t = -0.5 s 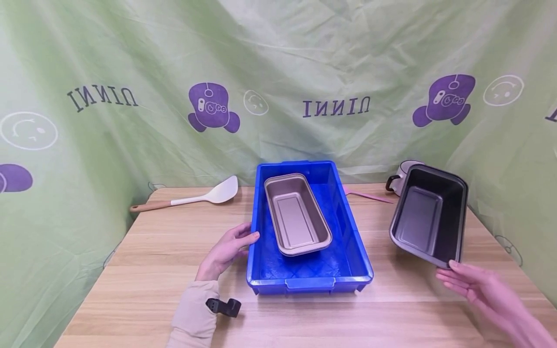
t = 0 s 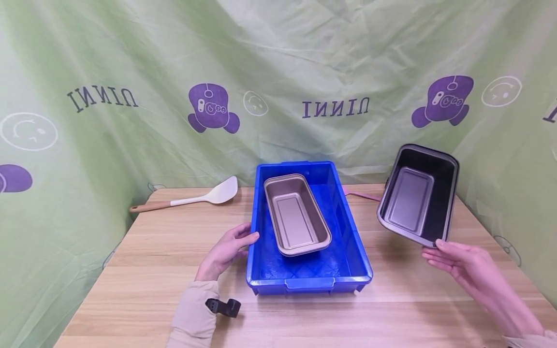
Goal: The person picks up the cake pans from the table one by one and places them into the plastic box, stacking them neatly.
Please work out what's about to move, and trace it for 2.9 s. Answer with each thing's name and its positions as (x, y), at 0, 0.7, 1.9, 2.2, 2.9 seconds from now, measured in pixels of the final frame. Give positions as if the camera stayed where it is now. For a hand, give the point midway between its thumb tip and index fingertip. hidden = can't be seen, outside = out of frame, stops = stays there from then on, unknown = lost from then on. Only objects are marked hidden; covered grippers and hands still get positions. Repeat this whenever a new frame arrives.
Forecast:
black loaf pan: (419, 194) (381, 175) (303, 198) (298, 206) (296, 211)
right hand: (437, 248) (400, 224) (332, 231) (327, 234) (325, 240)

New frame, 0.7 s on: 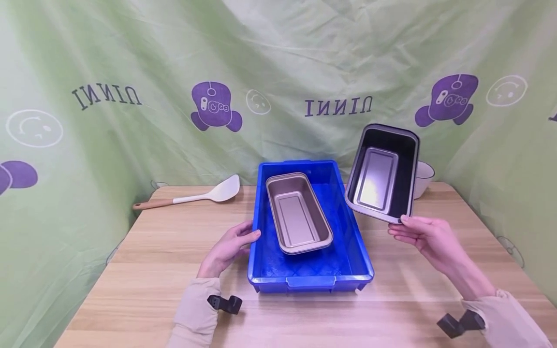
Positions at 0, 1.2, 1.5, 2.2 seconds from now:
black loaf pan: (383, 174) (304, 197) (299, 204) (298, 209)
right hand: (402, 224) (333, 230) (328, 233) (327, 239)

